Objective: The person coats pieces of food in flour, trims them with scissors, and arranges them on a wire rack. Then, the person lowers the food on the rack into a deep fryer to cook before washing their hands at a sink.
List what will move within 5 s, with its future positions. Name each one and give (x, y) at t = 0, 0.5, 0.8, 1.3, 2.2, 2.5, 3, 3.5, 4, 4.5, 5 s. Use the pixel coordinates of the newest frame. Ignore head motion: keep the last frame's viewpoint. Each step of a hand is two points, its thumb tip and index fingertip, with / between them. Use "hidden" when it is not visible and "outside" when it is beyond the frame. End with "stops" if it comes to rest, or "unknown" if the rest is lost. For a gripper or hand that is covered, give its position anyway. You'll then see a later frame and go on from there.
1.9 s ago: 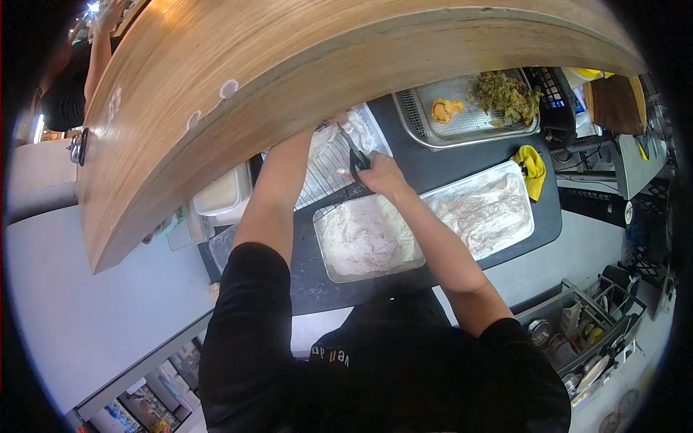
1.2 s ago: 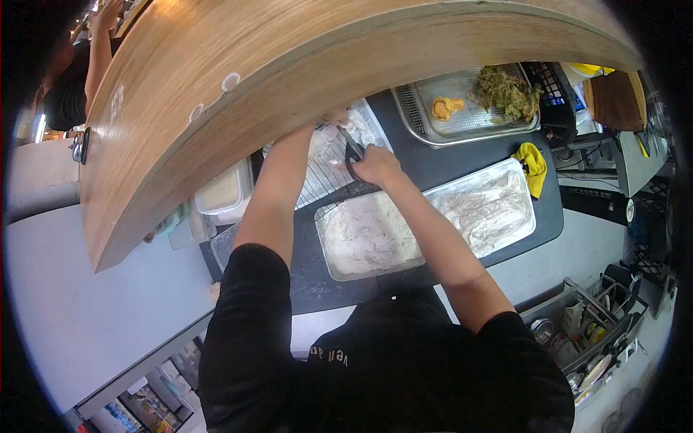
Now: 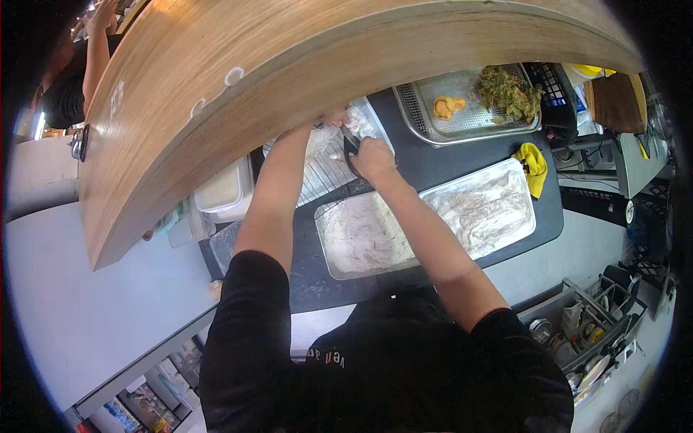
black-handled kitchen scissors: (351, 147) (379, 154) (421, 168) (408, 135) (413, 138) stops
floured fish fillet strip: (334, 131) (320, 124) (327, 125) (317, 139) (330, 149) (333, 150) (326, 141) (350, 237) (359, 237) stops
left hand: (344, 126)/(339, 120) (333, 103)/(327, 92) (328, 122)/(322, 112) (316, 135)/(313, 132) (315, 157)/(306, 151) (319, 159)/(312, 159) (312, 157)/(298, 153) (341, 235)/(335, 228) (347, 240)/(344, 227) (354, 242)/(350, 231) (343, 244)/(341, 230)
right hand: (348, 158)/(368, 150) (381, 176)/(401, 166) (418, 187)/(439, 180) (412, 157)/(422, 137) (339, 142)/(339, 136) (341, 140)/(344, 134) (345, 137)/(348, 127) (370, 242)/(353, 227) (372, 245)/(366, 224) (370, 239)/(366, 222) (386, 232)/(375, 216)

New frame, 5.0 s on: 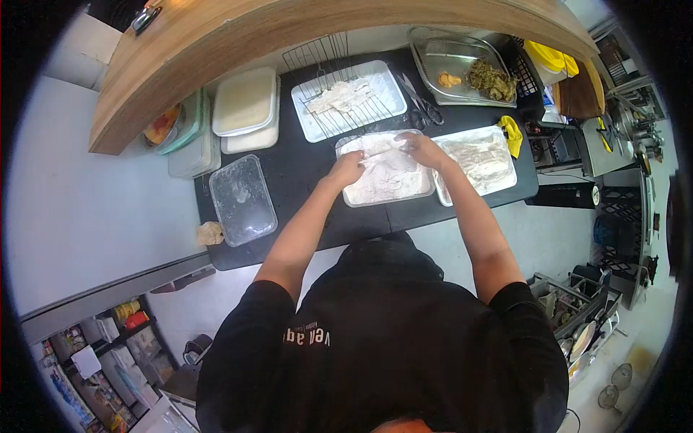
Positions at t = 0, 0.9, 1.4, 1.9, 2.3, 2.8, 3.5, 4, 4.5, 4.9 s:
floured fish fillet strip: (384, 157) (386, 162) (373, 168) (377, 146) (382, 146) (381, 149) (385, 141) (384, 165) (395, 158) (399, 147)
left hand: (364, 166)/(362, 156) (362, 173)/(366, 169) (367, 170)/(368, 158) (359, 146)/(355, 140) (353, 153)/(350, 149) (351, 160)/(347, 156) (361, 158)/(370, 150) (365, 176)/(373, 164) (383, 168)/(389, 145) (389, 153)/(385, 146)
right hand: (406, 152)/(397, 140) (414, 162)/(409, 157) (376, 172)/(370, 165) (402, 159)/(395, 146) (414, 149)/(411, 135) (412, 148)/(409, 138) (410, 139)/(402, 130) (407, 175)/(395, 160) (407, 160)/(402, 153) (404, 154)/(401, 134)

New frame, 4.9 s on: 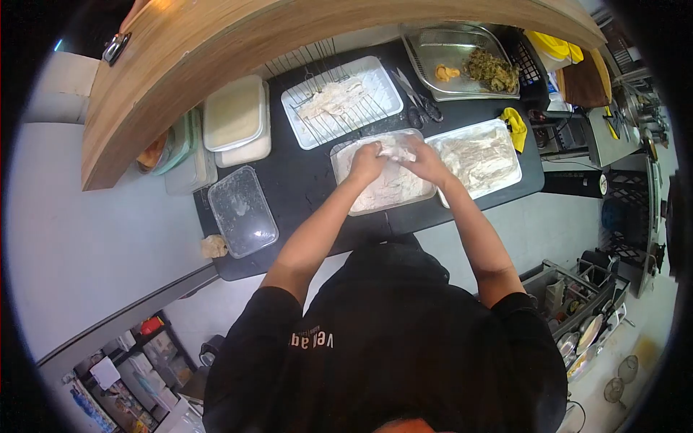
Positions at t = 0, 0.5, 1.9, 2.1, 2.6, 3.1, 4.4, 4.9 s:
floured fish fillet strip: (395, 153) (382, 146) (374, 151) (367, 140) (346, 110) (348, 108) (342, 114) (342, 114)
left hand: (385, 159)/(381, 151) (377, 152)/(376, 137) (337, 150)/(343, 142) (328, 153)/(334, 143) (315, 125)/(317, 117) (323, 126)/(321, 125) (363, 181)/(362, 174) (378, 170)/(374, 157)
right hand: (400, 161)/(397, 138) (393, 175)/(388, 167) (409, 157)/(408, 149) (404, 135)/(400, 133) (371, 101)/(372, 95) (370, 101)/(372, 94) (396, 165)/(387, 150) (395, 159)/(390, 152)

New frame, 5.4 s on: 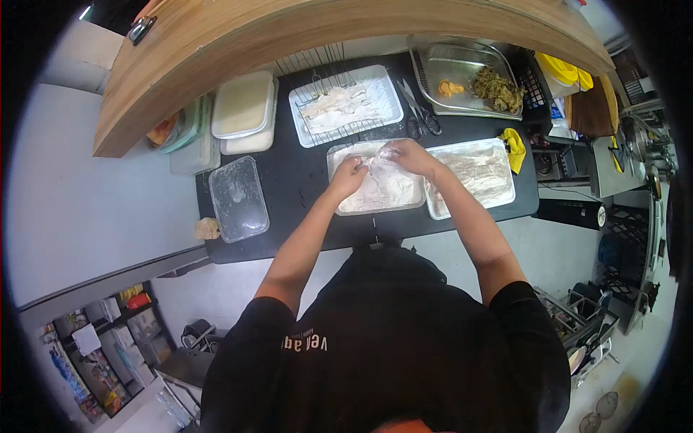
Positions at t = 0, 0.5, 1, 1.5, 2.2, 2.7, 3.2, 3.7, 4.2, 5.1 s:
floured fish fillet strip: (377, 159) (376, 162) (378, 165) (368, 157) (370, 164) (373, 154) (374, 149) (363, 137) (359, 131) (346, 135)
left hand: (366, 168)/(362, 159) (354, 173)/(351, 167) (380, 181)/(369, 158) (368, 172)/(353, 155) (349, 172)/(345, 157) (347, 158)/(347, 148) (350, 156)/(353, 145) (324, 144)/(327, 135) (328, 145)/(331, 142) (380, 128)/(381, 120)
right hand: (390, 157)/(383, 150) (395, 158)/(389, 151) (389, 161)/(381, 148) (379, 156)/(369, 145) (390, 167)/(382, 159) (395, 160)/(393, 155) (394, 149)/(389, 146) (384, 131)/(387, 128) (372, 124)/(377, 114) (390, 117)/(391, 117)

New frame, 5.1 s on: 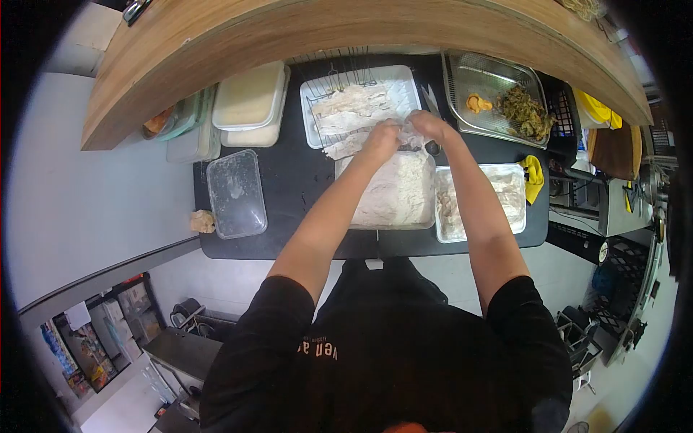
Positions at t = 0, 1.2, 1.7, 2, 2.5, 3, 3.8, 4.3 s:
floured fish fillet strip: (360, 142) (361, 139) (364, 141) (364, 141) (364, 141) (356, 140) (383, 135) (378, 135)
left hand: (398, 140)/(400, 131) (400, 133)/(401, 125) (358, 129)/(359, 126) (343, 132)/(338, 125) (334, 130)/(335, 129) (384, 151)/(392, 143) (379, 150)/(382, 141) (372, 158)/(377, 149)
right hand: (410, 127)/(410, 126) (417, 110)/(413, 98) (382, 116)/(381, 103) (374, 125)/(368, 111) (414, 130)/(410, 123) (402, 146)/(400, 140) (412, 132)/(412, 129) (419, 125)/(414, 118)

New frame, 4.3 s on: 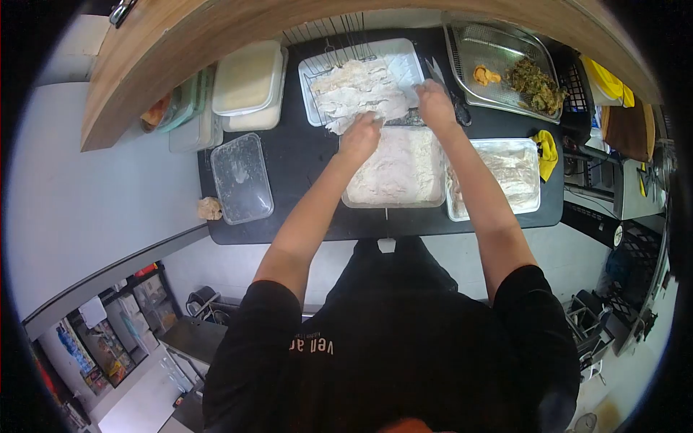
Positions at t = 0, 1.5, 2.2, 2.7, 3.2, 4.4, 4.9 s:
floured fish fillet strip: (381, 109) (364, 113) stops
left hand: (376, 133)/(381, 124) (352, 179)/(354, 174) (331, 87)/(329, 69) (314, 38)/(312, 35) (352, 128)/(350, 122) (337, 47)/(331, 45) (318, 34)/(316, 29)
right hand: (424, 97)/(418, 91) (375, 181)/(369, 172) (369, 177)/(360, 166) (409, 177)/(404, 166) (398, 176)/(398, 166) (378, 174)/(378, 170) (374, 173)/(371, 164)

